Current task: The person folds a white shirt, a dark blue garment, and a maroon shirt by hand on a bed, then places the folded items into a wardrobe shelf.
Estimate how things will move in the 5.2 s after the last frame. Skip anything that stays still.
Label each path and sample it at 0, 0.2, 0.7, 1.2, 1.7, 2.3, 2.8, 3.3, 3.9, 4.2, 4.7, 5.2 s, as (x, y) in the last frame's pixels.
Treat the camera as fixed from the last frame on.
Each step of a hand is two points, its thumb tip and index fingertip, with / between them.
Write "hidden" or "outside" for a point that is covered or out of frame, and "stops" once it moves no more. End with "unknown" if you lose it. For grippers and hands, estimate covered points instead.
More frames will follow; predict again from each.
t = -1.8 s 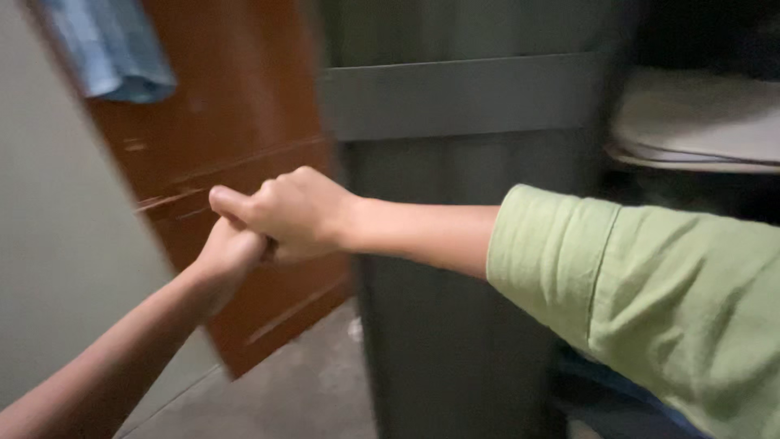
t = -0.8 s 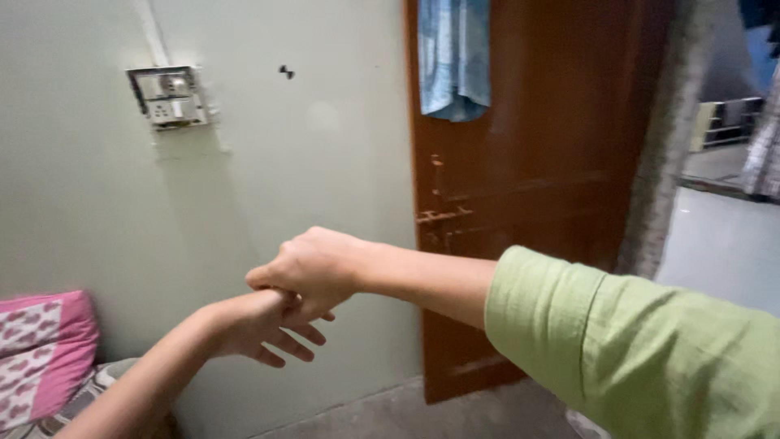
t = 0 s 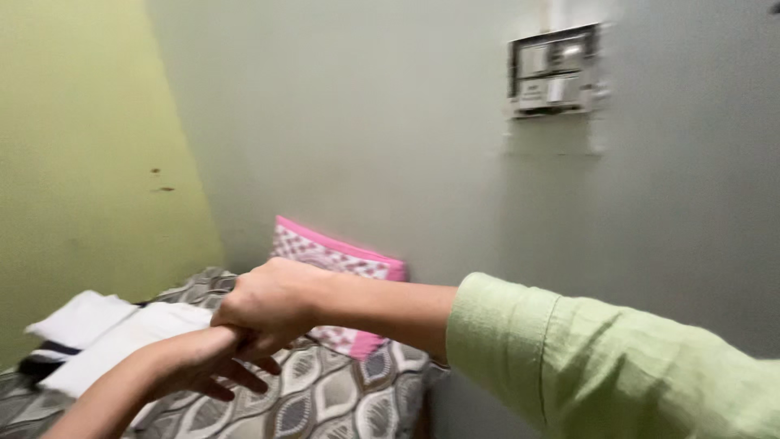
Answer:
large folded white cloth: (128, 338) (128, 338) (128, 338) (128, 338) (117, 329) (138, 342) (172, 340) (278, 372) (281, 380) stops
folded beige striped cloth with lace cloth: hidden hidden hidden hidden hidden hidden (108, 405) (108, 405) (108, 405) (108, 405) (130, 388) (134, 387)
left hand: (260, 331)/(277, 354) (241, 326)/(255, 347) (208, 324)/(223, 348) (62, 430)/outside (77, 434)/(53, 437) (128, 383)/(102, 391) (161, 389)/(164, 390) (237, 383)/(249, 404) outside outside outside/(110, 403) (153, 432)/(119, 403)
right hand: (246, 354)/(236, 337) (226, 333)/(220, 321) (197, 332)/(189, 322) (70, 412)/(45, 412) (169, 417)/(136, 383) (169, 429)/(137, 388) (192, 407)/(188, 378) (270, 373)/(266, 350) outside outside (158, 402)/(175, 418) (153, 409)/(192, 428)

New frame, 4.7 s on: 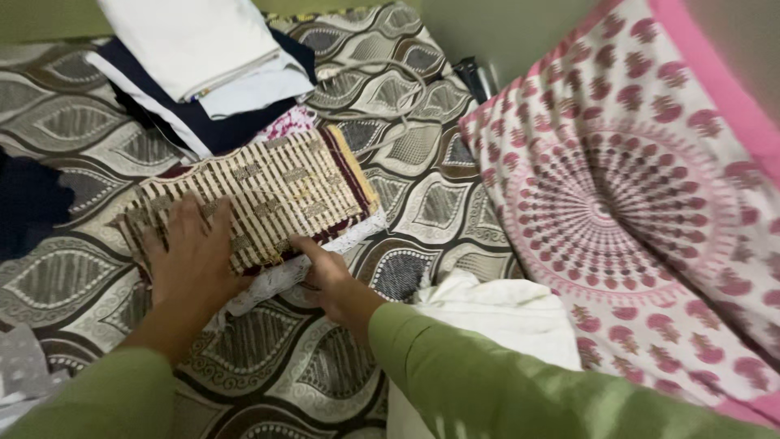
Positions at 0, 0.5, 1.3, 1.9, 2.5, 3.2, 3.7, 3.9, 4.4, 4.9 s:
large folded white cloth: (494, 332) (494, 332) (494, 332) (494, 332) (494, 332) outside outside stops
folded beige striped cloth with lace cloth: (250, 205) (258, 210) (273, 246) (486, 296) (524, 330) (516, 310) outside stops
left hand: (250, 284)/(221, 201) (279, 271)/(238, 202) (227, 214)/(224, 243) (415, 331)/(384, 357) (430, 351)/(384, 337) (476, 383)/(448, 407) outside unknown
right hand: (292, 239)/(312, 254) (284, 237)/(331, 275) (320, 242)/(311, 267) (537, 238)/(499, 259) (607, 363)/(594, 360) (604, 312)/(583, 315) (539, 225)/(525, 229) outside unknown

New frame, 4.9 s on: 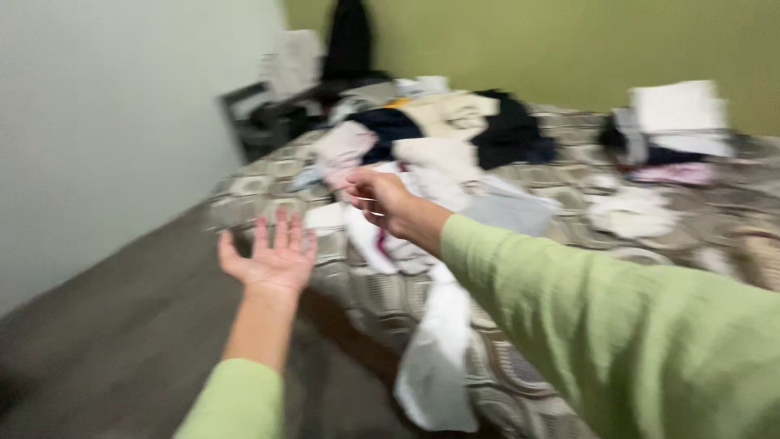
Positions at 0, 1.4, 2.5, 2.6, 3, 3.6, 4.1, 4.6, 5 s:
white printed shirt: (433, 195) (433, 195) (415, 215) (412, 213) (413, 202) (431, 206) (425, 220) (453, 208) (487, 179)
left hand: (222, 233)/(263, 213) (346, 222)/(360, 233) (390, 231)/(382, 236) (388, 220)/(382, 227) (405, 214)/(402, 214) (459, 209)/(447, 204) (409, 200)/(417, 212) (395, 180)/(401, 194) (493, 203)/(494, 212)
right hand: (350, 180)/(350, 185) (409, 229)/(406, 214) (413, 237)/(414, 212) (409, 233)/(412, 205) (414, 223)/(425, 200) (490, 192)/(486, 204) (425, 204)/(436, 179) (471, 173)/(471, 162) (508, 175)/(510, 163)

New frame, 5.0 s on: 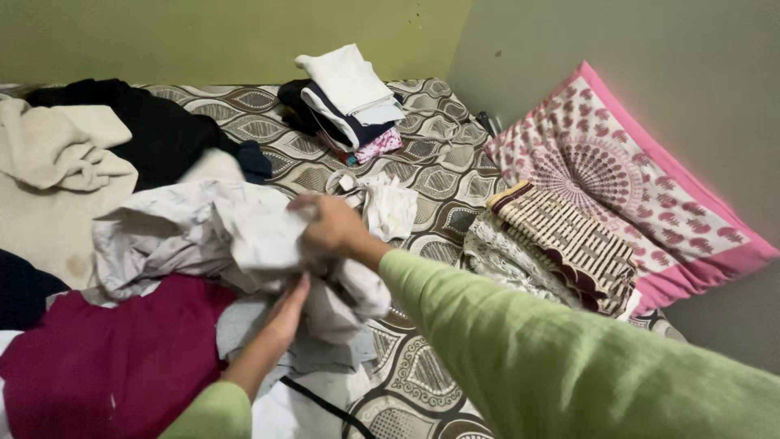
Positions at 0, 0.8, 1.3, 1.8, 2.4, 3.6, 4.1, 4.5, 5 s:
white printed shirt: (250, 232) (272, 241) stops
small folded white shirt: (345, 78) (345, 78) (345, 78) (345, 78) (345, 78) (332, 96) (341, 106) (406, 100) (388, 249)
left hand: (304, 277)/(299, 276) (191, 429)/(152, 370) outside/(148, 381) (265, 329)/(248, 324) (405, 205)/(399, 200) (338, 114)/(316, 117) (363, 88)/(359, 89) (411, 74)/(414, 78) (424, 259)/(398, 229)
right hand: (311, 233)/(296, 209) (228, 433)/(196, 377) outside/(228, 416) (368, 283)/(356, 285) (473, 177)/(464, 178) (363, 146)/(352, 116) (400, 135)/(401, 100) (500, 103)/(452, 104) (481, 227)/(452, 222)

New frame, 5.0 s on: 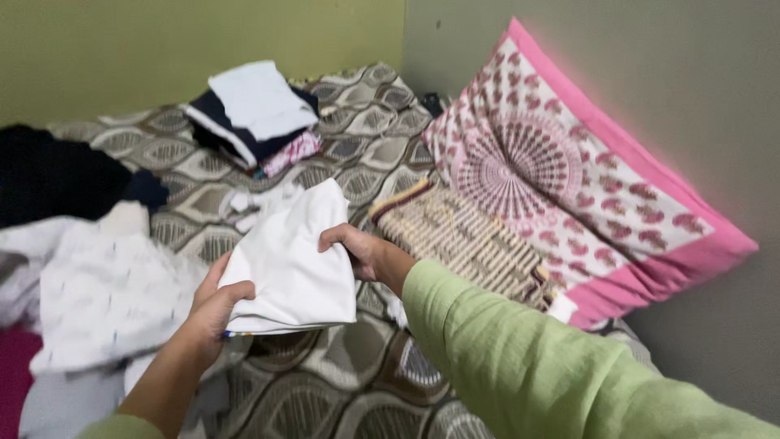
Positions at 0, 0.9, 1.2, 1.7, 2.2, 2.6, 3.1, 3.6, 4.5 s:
small folded white shirt: (292, 266) (319, 371) outside stops
folded pale blue garment: (262, 100) (262, 100) (262, 100) (262, 100) (262, 100) (258, 110) (289, 132) (299, 166) (289, 351)
left hand: (254, 293)/(241, 257) (247, 388)/(251, 388) (230, 328)/(235, 316) (176, 225)/(182, 223) (216, 186)/(219, 191) (260, 128)/(229, 124) (274, 126)/(276, 112) (281, 137)/(289, 146) (243, 332)/(259, 344)
right hand: (318, 248)/(302, 242) (319, 371)/(359, 315) (310, 303)/(343, 254) (269, 197)/(279, 177) (274, 157)/(271, 140) (289, 170)/(269, 140) (295, 201)/(281, 162) (305, 197)/(308, 185) (315, 319)/(336, 295)

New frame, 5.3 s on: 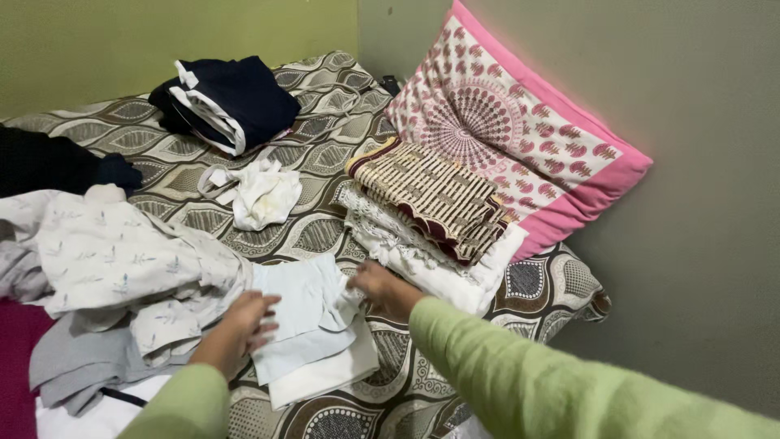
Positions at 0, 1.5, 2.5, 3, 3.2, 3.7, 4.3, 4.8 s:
navy garment with white trim: (232, 100) (249, 102) (274, 145) (241, 218) (256, 317) (267, 310) (307, 305) (308, 327)
left hand: (279, 299)/(265, 296) (261, 133)/(230, 146) (237, 160)/(248, 161) (191, 267)/(186, 262) (207, 376)/(195, 381) (227, 340)/(210, 361) (264, 328)/(232, 345) (270, 351)/(255, 361)
right hand: (347, 286)/(353, 275) (280, 177)/(270, 151) (343, 119)/(310, 140) (316, 209)/(314, 216) (334, 332)/(339, 340) (341, 296)/(358, 295) (344, 284)/(344, 293) (352, 312)/(350, 327)

